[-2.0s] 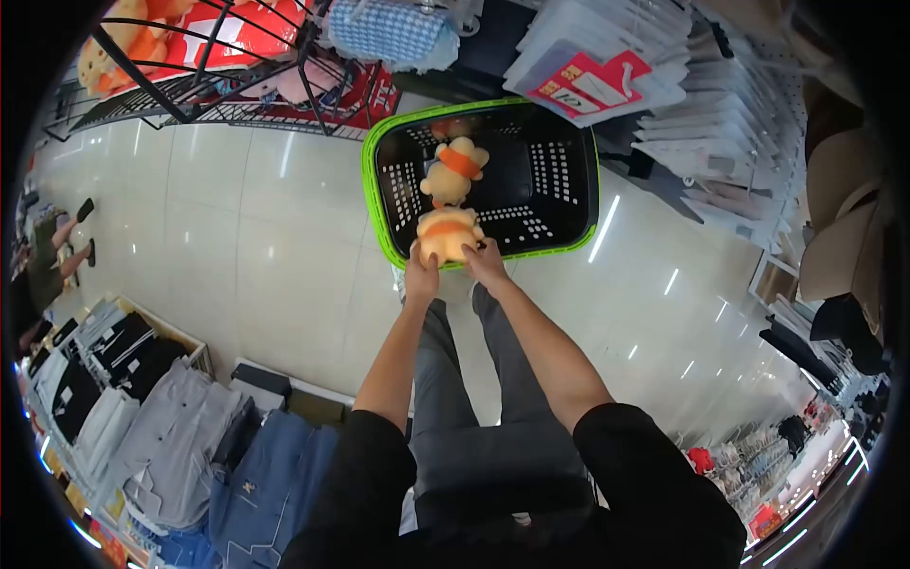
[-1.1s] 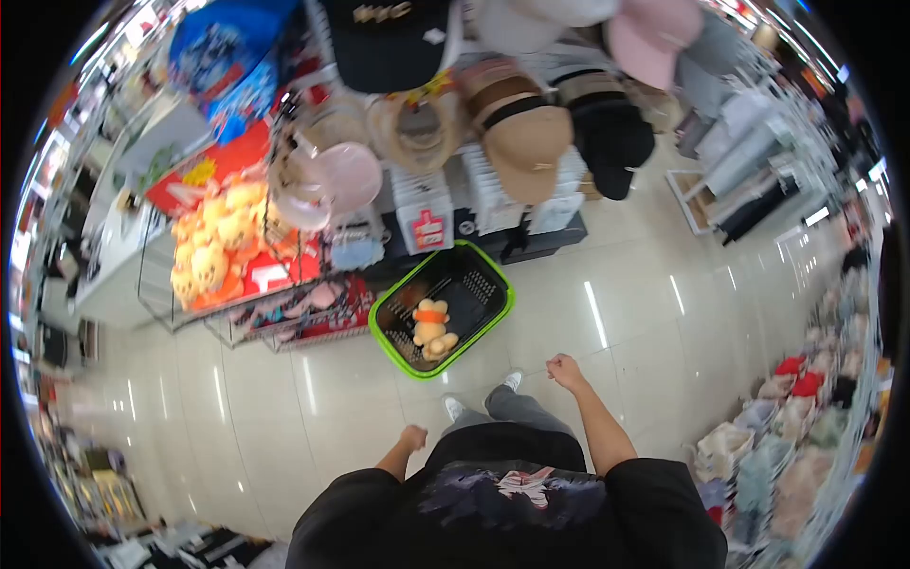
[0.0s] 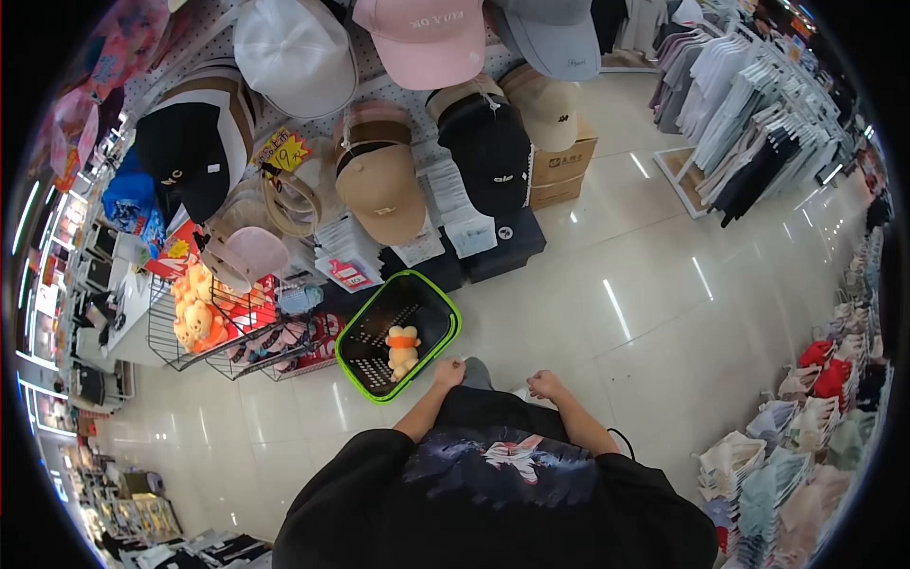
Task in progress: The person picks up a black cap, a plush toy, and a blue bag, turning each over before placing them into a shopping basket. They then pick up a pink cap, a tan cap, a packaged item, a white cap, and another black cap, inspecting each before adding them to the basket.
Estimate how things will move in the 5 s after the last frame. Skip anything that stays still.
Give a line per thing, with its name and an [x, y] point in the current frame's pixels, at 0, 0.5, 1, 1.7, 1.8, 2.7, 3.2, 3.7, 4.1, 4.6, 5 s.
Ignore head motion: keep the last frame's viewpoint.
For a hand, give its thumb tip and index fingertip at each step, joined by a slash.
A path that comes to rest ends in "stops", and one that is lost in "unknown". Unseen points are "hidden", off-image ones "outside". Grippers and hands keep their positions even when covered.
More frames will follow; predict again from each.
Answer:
black cap with white logo: [491, 159] [491, 159] [491, 154] [508, 231] [500, 248] [470, 324] [395, 350] [377, 400] [400, 414] [394, 368] [407, 370]
left hand: [462, 363]/[459, 364] [453, 207]/[459, 207] [477, 132]/[475, 128] [462, 179]/[471, 176] [485, 221]/[488, 211] [519, 377]/[514, 362] [433, 454]/[431, 446] [327, 442]/[303, 429] [374, 433]/[376, 422] [358, 365]/[361, 364] [368, 357]/[373, 362]
right hand: [528, 379]/[530, 383] [532, 164]/[530, 162] [491, 111]/[496, 99] [563, 167]/[547, 133] [565, 201]/[545, 152] [518, 310]/[535, 315] [381, 347]/[403, 349] [354, 388]/[369, 397] [391, 393]/[380, 379] [388, 353]/[391, 347] [398, 355]/[403, 352]

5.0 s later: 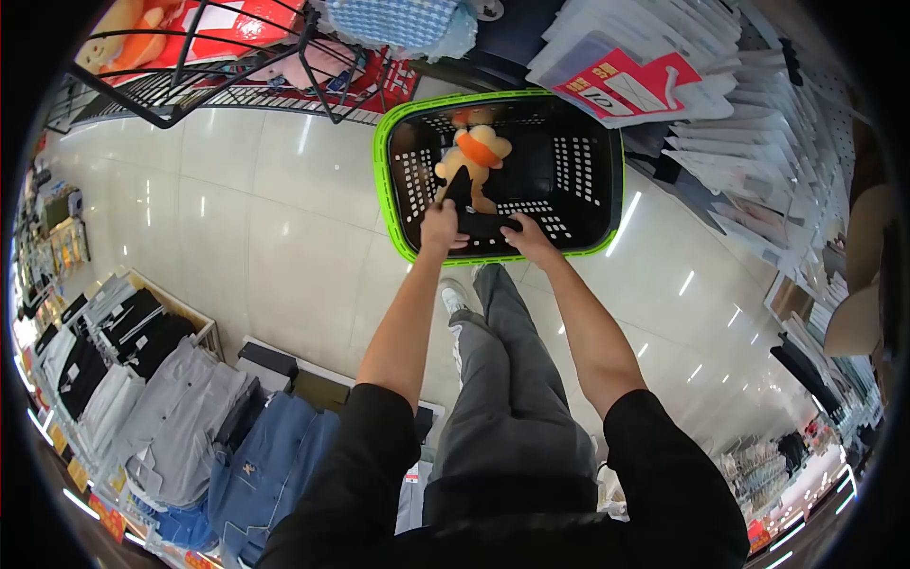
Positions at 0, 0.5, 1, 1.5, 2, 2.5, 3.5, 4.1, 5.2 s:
black cap with white logo: [475, 220] [523, 170] stops
left hand: [450, 199]/[446, 202] [469, 297]/[468, 296] [455, 371]/[453, 359] [341, 368]/[348, 361] [258, 370]/[268, 359] [221, 329]/[231, 321] [59, 143]/[66, 133] [101, 62]/[112, 44] unknown
right hand: [501, 227]/[506, 218] [521, 296]/[525, 293] [517, 370]/[524, 358] [442, 382]/[456, 355] [307, 355]/[320, 337] [209, 300]/[220, 286] unknown

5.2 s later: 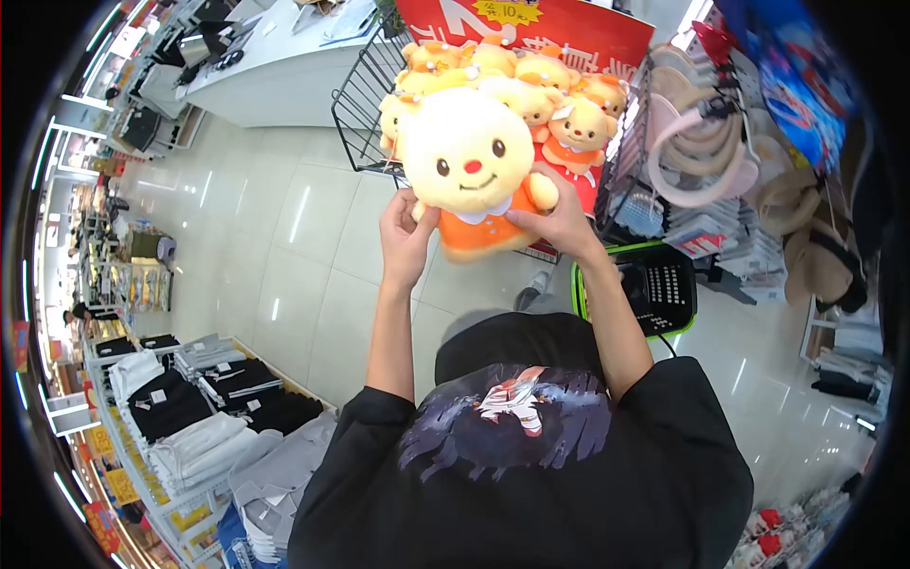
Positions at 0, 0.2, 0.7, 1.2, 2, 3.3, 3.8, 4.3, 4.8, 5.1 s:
yellow plush bear in orange shirt: [473, 171] [472, 297] [480, 450] [583, 410] [670, 342] [699, 302] [751, 292] stops
blue checked bag with pearl handle: [643, 216] [643, 216] [643, 216] [643, 216] [643, 216] [643, 216] [640, 212] [628, 258] [666, 276] [687, 275]
left hand: [437, 207]/[434, 193] [439, 306]/[442, 272] [497, 426]/[494, 397] [563, 397]/[566, 382] [636, 347]/[626, 337] [612, 301]/[607, 293] [647, 212]/[652, 186] [642, 256]/[635, 252] [686, 279]/[687, 273] [730, 232]/[723, 236]
right hand: [506, 216]/[511, 170] [513, 299]/[516, 259] [520, 435]/[527, 397] [577, 402]/[578, 392] [646, 344]/[643, 340] [656, 303]/[657, 294] [651, 218]/[658, 194] [649, 257]/[650, 251] [665, 291]/[682, 268] [667, 292]/[672, 269]

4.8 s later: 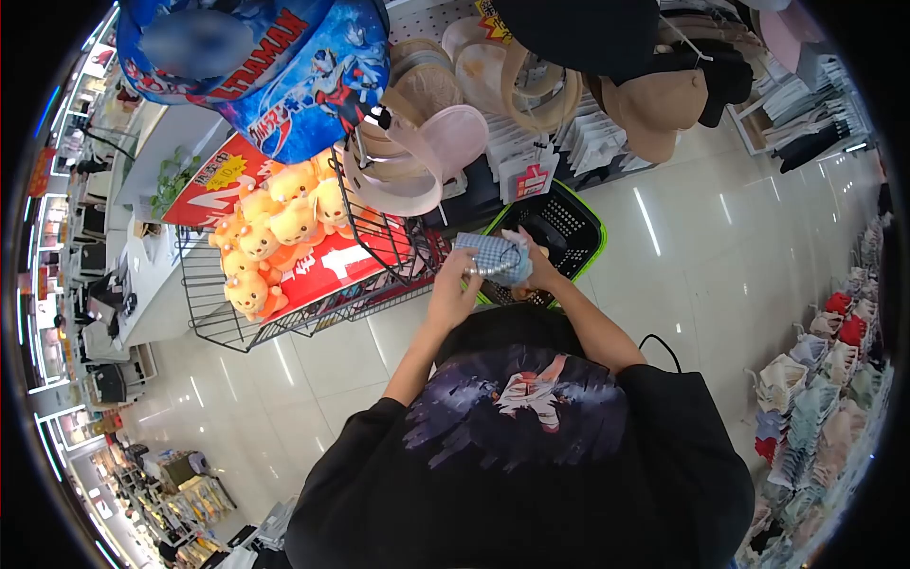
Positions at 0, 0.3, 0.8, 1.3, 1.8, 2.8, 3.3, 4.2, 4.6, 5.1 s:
blue checked bag with pearl handle: [493, 259] [502, 248] [512, 222] [507, 231] [537, 248] [500, 281] [535, 321] [573, 283] [532, 316] [546, 330]
left hand: [478, 273]/[473, 269] [454, 214]/[455, 222] [501, 248]/[476, 211] [495, 256]/[468, 220] [475, 294]/[491, 254] [514, 349]/[472, 328] [521, 373]/[487, 349] [641, 332]/[592, 292] [597, 390]/[541, 354] [553, 363]/[528, 347]
right hand: [510, 267]/[512, 232] [499, 276]/[496, 247] [520, 242]/[514, 222] [522, 249]/[519, 221] [596, 223]/[537, 214] [554, 335]/[532, 282] [550, 377]/[548, 332] [675, 327]/[655, 274] [622, 390]/[606, 325] [554, 340]/[562, 275]

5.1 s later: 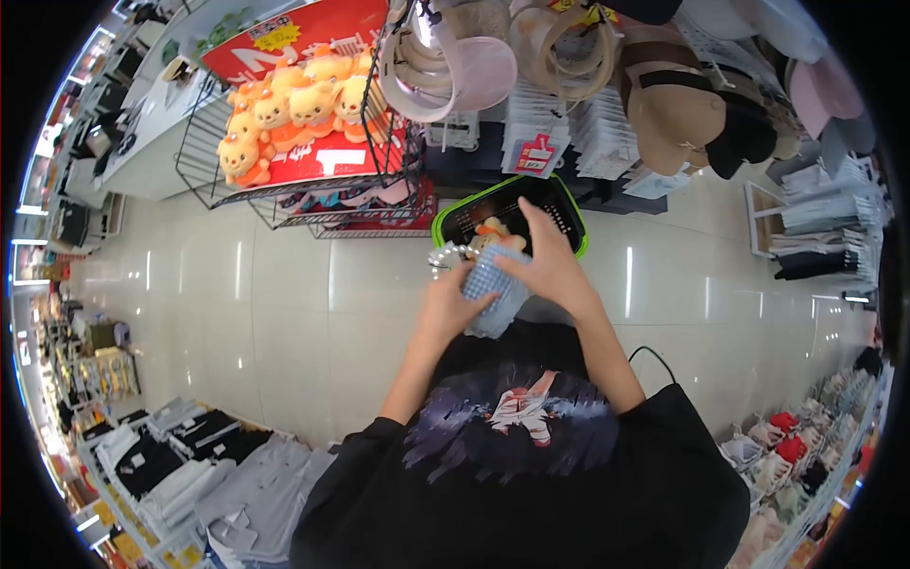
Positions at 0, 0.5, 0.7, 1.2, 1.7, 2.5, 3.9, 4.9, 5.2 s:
blue checked bag with pearl handle: [496, 287] [493, 338] [479, 328] [499, 274] stops
left hand: [492, 295]/[474, 269] [476, 338]/[480, 321] [464, 325]/[468, 312] [490, 280]/[483, 273] [499, 291]/[494, 289] [504, 339]/[499, 332] [603, 387]/[613, 380] [583, 182]/[586, 182] [578, 41]/[567, 33]
right hand: [502, 259]/[532, 198] [481, 303]/[484, 303] [472, 303]/[477, 301] [496, 275]/[494, 268] [502, 291]/[504, 290] [498, 329]/[498, 328] [603, 377]/[595, 380] [643, 271]/[644, 279] [633, 185]/[633, 182]

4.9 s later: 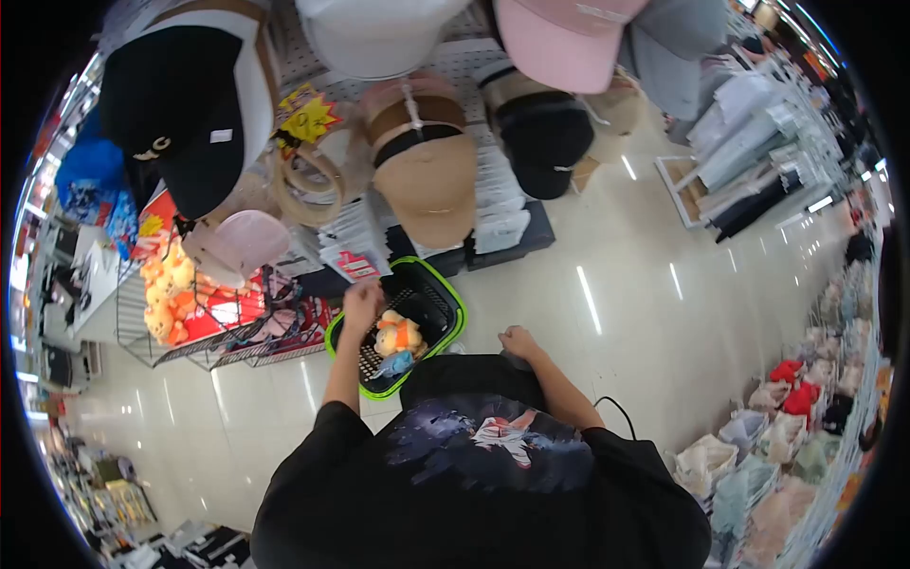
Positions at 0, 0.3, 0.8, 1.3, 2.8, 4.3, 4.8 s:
beige sun visor with black clip: [310, 181] [310, 181] [320, 206] [322, 245] [421, 491] [383, 390] [365, 369]
left hand: [374, 289]/[378, 287] [274, 189]/[268, 184] [285, 163]/[280, 151] [252, 217]/[244, 201] [416, 489]/[416, 472] [346, 392]/[343, 378] [349, 377]/[328, 365]
right hand: [497, 336]/[505, 342] [400, 282]/[405, 276] [293, 174]/[293, 151] [321, 199]/[332, 186] [429, 484]/[406, 478] [405, 385]/[402, 370] [385, 371]/[381, 360]

